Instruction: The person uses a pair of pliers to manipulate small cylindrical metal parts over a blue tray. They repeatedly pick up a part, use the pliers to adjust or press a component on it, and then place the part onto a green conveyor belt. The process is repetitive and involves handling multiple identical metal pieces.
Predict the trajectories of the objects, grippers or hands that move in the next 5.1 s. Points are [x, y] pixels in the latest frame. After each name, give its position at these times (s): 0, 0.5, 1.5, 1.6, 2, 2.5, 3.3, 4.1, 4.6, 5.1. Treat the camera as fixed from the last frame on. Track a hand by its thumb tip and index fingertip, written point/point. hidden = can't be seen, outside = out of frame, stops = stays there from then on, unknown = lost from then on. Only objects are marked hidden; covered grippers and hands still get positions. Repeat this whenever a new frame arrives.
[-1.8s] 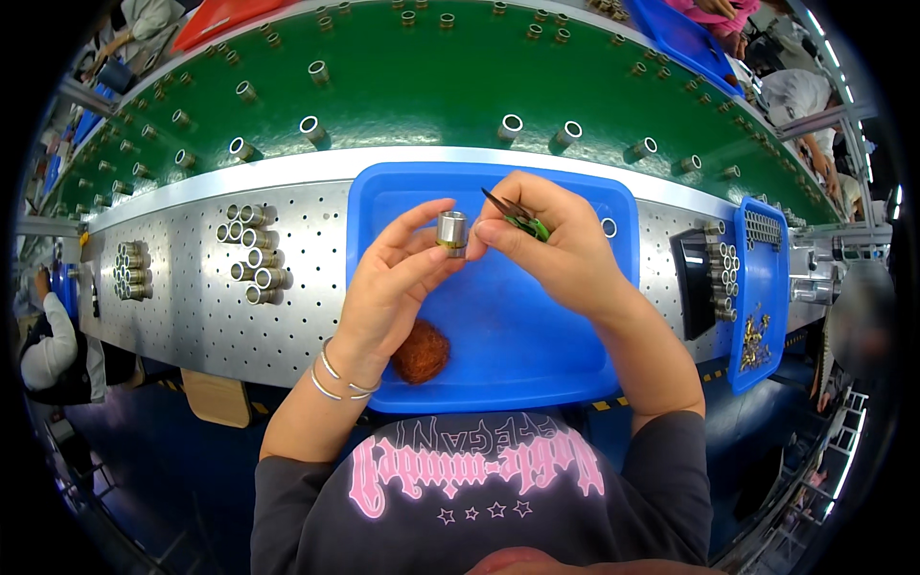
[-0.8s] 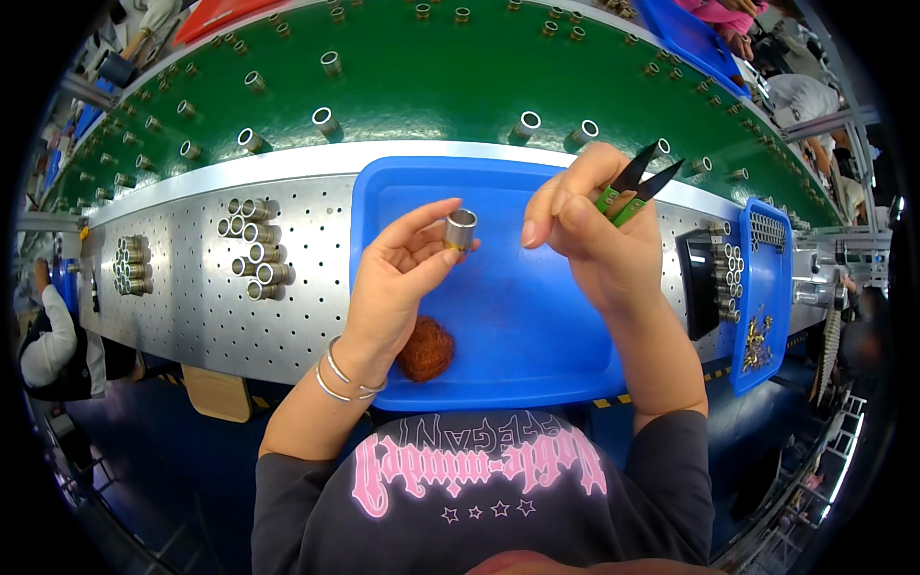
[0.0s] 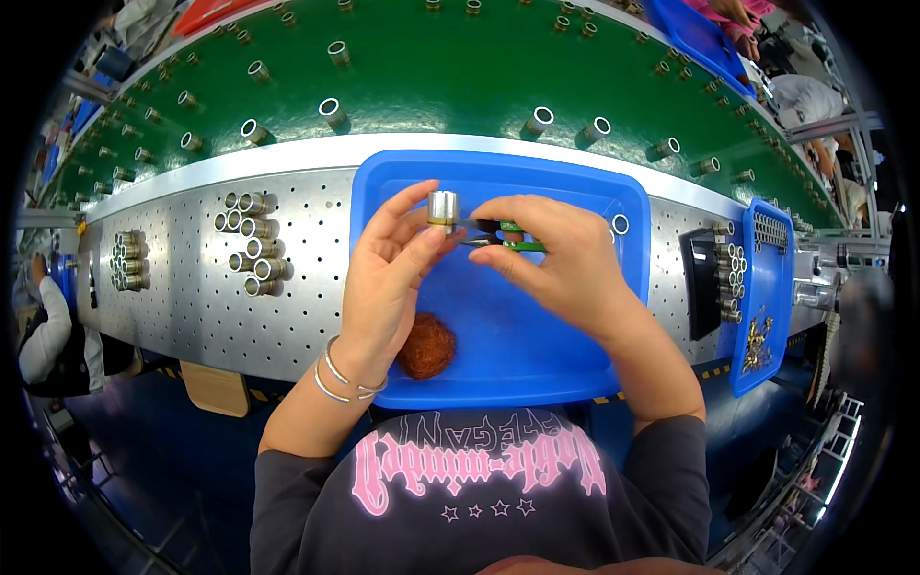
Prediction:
green-handled snips: [506, 236] [507, 233] [518, 226] [514, 231] [511, 232] [507, 239] [504, 233] [504, 233] [562, 166] [550, 159]
cylindrical metal fitting: [443, 211] [459, 213] [454, 215] [458, 217] [458, 218] [456, 220] [451, 211] [462, 214] [482, 113] [501, 103]
cylindrical metal fitting: [338, 53] [338, 53] [338, 53] [338, 53] [338, 53] [338, 53] [338, 53] [338, 53] [338, 53] [391, 36]
left hand: [441, 230]/[433, 186] [448, 238]/[437, 190] [442, 230]/[443, 190] [440, 230]/[444, 191] [457, 243]/[449, 188] [453, 245]/[448, 188] [444, 237]/[437, 183] [455, 248]/[443, 189] [485, 108]/[470, 127] [384, 51]/[395, 38]
right hand: [483, 246]/[490, 221] [487, 239]/[494, 229] [492, 236]/[496, 212] [493, 237]/[495, 212] [492, 239]/[491, 215] [492, 242]/[489, 217] [485, 247]/[490, 210] [489, 239]/[486, 221] [532, 174]/[532, 170] [517, 162]/[509, 162]

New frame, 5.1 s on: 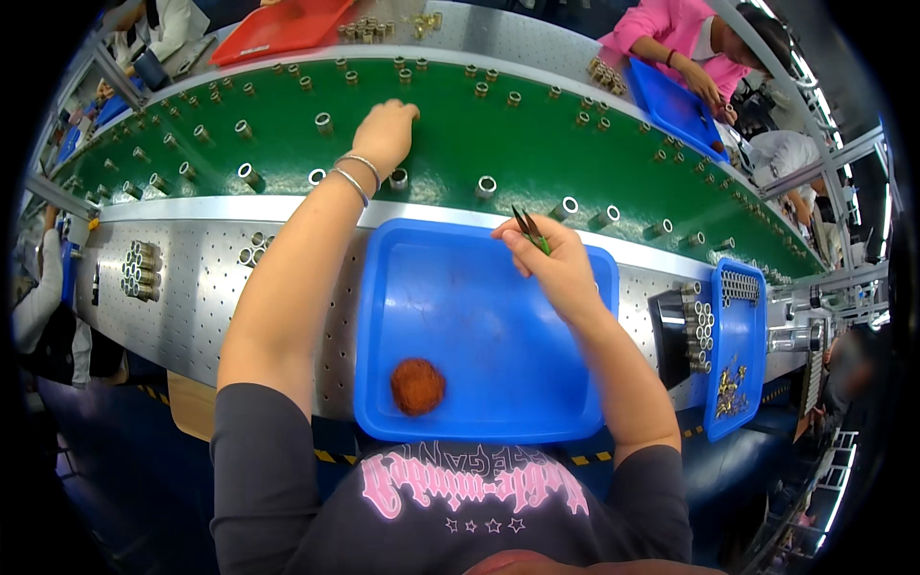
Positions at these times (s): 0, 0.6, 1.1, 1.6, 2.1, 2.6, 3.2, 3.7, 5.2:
green-handled snips: [533, 233] [522, 271] [536, 276] [526, 286] [518, 312] [543, 274] [554, 273] [545, 253] [510, 271]
cylindrical metal fitting: [413, 116] [483, 260] [478, 276] [466, 284] [454, 277] [488, 301] [470, 278] [471, 278] [457, 264]
left hand: [403, 125]/[413, 114] [462, 270]/[474, 227] [473, 295]/[472, 241] [460, 305]/[458, 250] [451, 300]/[448, 247] [469, 321]/[474, 265] [455, 292]/[463, 251] [460, 293]/[465, 253] [450, 280]/[446, 242]
right hand: [507, 235]/[500, 234] [497, 274]/[488, 256] [496, 275]/[495, 260] [484, 290]/[484, 281] [484, 323]/[479, 308] [504, 290]/[504, 281] [509, 277]/[509, 284] [497, 262]/[498, 264] [491, 277]/[492, 258]

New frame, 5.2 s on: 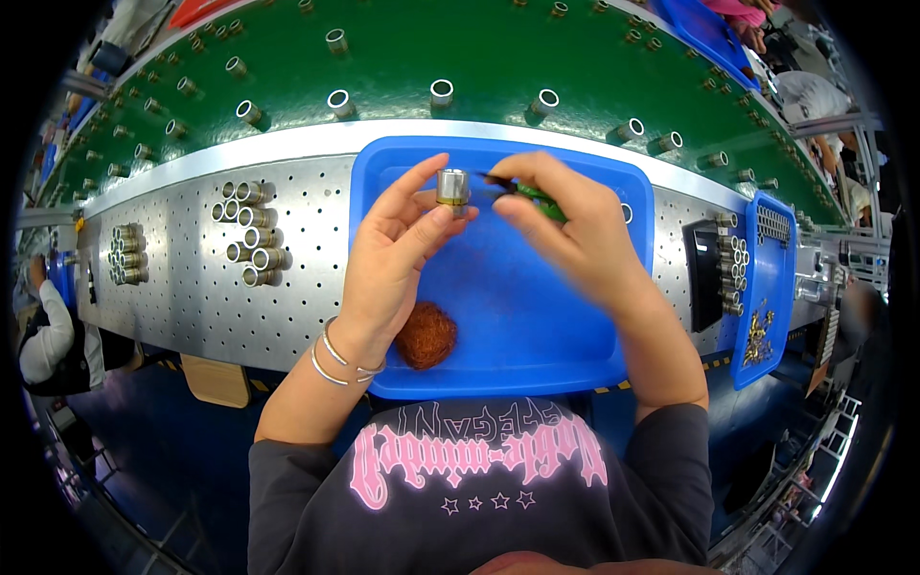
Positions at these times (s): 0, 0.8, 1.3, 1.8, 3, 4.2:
green-handled snips: [528, 194] [512, 208] [504, 215] [514, 211] [538, 215] [505, 208]
cylindrical metal fitting: [453, 190] [451, 192] [456, 193] [452, 196] [463, 205] [441, 188]
left hand: [450, 208]/[444, 160] [452, 215]/[442, 164] [453, 216]/[448, 163] [450, 209]/[454, 165] [465, 230]/[470, 175] [457, 220]/[435, 157]
right hand: [503, 203]/[503, 178] [492, 215]/[499, 204] [486, 223]/[486, 201] [497, 212]/[496, 188] [511, 219]/[507, 192] [490, 214]/[493, 200]

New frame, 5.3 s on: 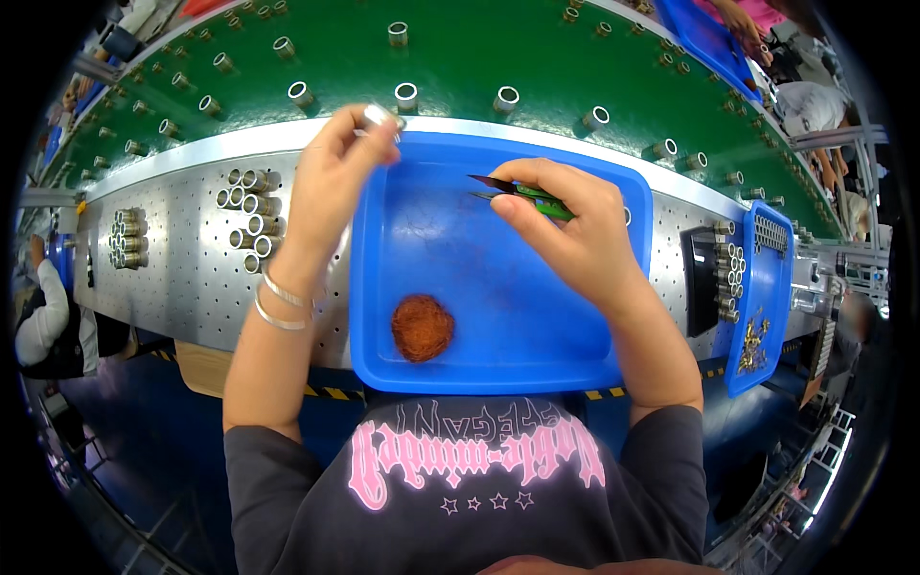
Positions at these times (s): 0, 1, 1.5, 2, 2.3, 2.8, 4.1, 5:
green-handled snips: [525, 196] [533, 177] [560, 187] [513, 229] [524, 242] [546, 229] [617, 150] [657, 189]
cylindrical metal fitting: [379, 119] [379, 101] [379, 91] stops
cylindrical metal fitting: [398, 33] [448, 72] [499, 186] [471, 206] [460, 207] [459, 208] [472, 231] [457, 222]
left hand: [393, 132]/[394, 127] [446, 83]/[443, 59] [466, 207]/[457, 181] [462, 230]/[459, 166] [453, 232]/[448, 169] [455, 227]/[457, 167] [469, 258]/[470, 188] [458, 242]/[459, 184]
right hand: [495, 206]/[503, 179] [520, 178]/[509, 145] [521, 191]/[516, 179] [497, 220]/[491, 190] [485, 247]/[482, 227] [501, 239]/[500, 233] [567, 144]/[556, 154] [587, 183]/[568, 186]

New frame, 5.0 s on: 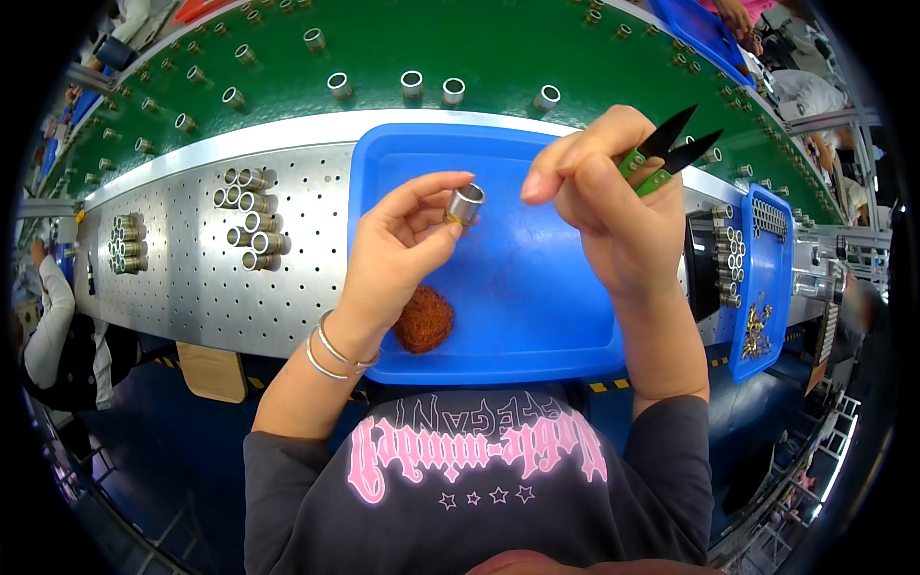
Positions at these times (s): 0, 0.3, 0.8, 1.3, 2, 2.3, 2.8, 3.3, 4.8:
green-handled snips: [655, 161] [531, 138] [501, 196] [509, 195] [515, 199] [527, 196] [518, 205] [547, 187] [523, 195]
cylindrical metal fitting: [463, 204] [440, 177] [442, 178] [438, 178] [450, 187] [452, 186] [449, 189] [466, 200] [383, 115]
left hand: [463, 226]/[463, 170] [438, 197]/[436, 150] [441, 203]/[433, 152] [434, 198]/[430, 148] [434, 194]/[447, 157] [432, 193]/[445, 158] [451, 208]/[453, 160] [462, 215]/[470, 170] [381, 114]/[389, 115]
right hand: [589, 156]/[571, 162] [526, 159]/[519, 133] [485, 202]/[488, 189] [474, 211]/[484, 191] [494, 198]/[492, 178] [500, 197]/[494, 175] [497, 210]/[494, 184] [513, 190]/[520, 163] [499, 206]/[504, 187]

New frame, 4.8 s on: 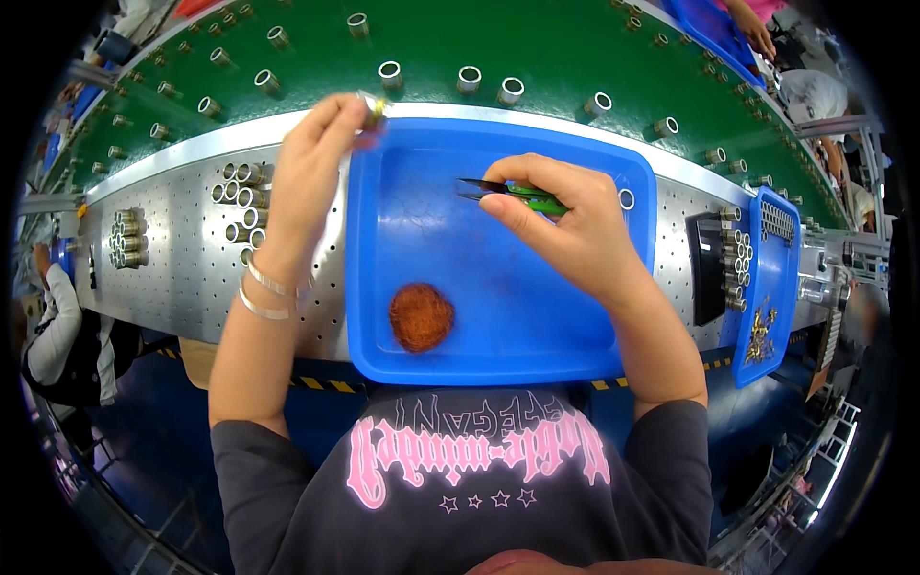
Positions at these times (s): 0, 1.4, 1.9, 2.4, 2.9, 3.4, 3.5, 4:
green-handled snips: [515, 194] [546, 145] [526, 182] [546, 204] [517, 267] [523, 257] [529, 265] [525, 230]
cylindrical metal fitting: [369, 111] [381, 74] stops
cylindrical metal fitting: [358, 24] hidden hidden [466, 224] [459, 255] [450, 247] [439, 237] [468, 265]
left hand: [367, 110]/[377, 110] [382, 34]/[392, 10] [452, 140]/[501, 82] [429, 238]/[450, 209] [462, 279]/[462, 215] [448, 273]/[448, 213] [436, 265]/[439, 206] [457, 286]/[450, 206]
right hand: [489, 206]/[496, 185] [518, 143]/[511, 129] [507, 182]/[491, 157] [507, 219]/[501, 210] [493, 265]/[484, 239] [484, 289]/[487, 276] [488, 293]/[493, 280] [493, 242]/[489, 228]

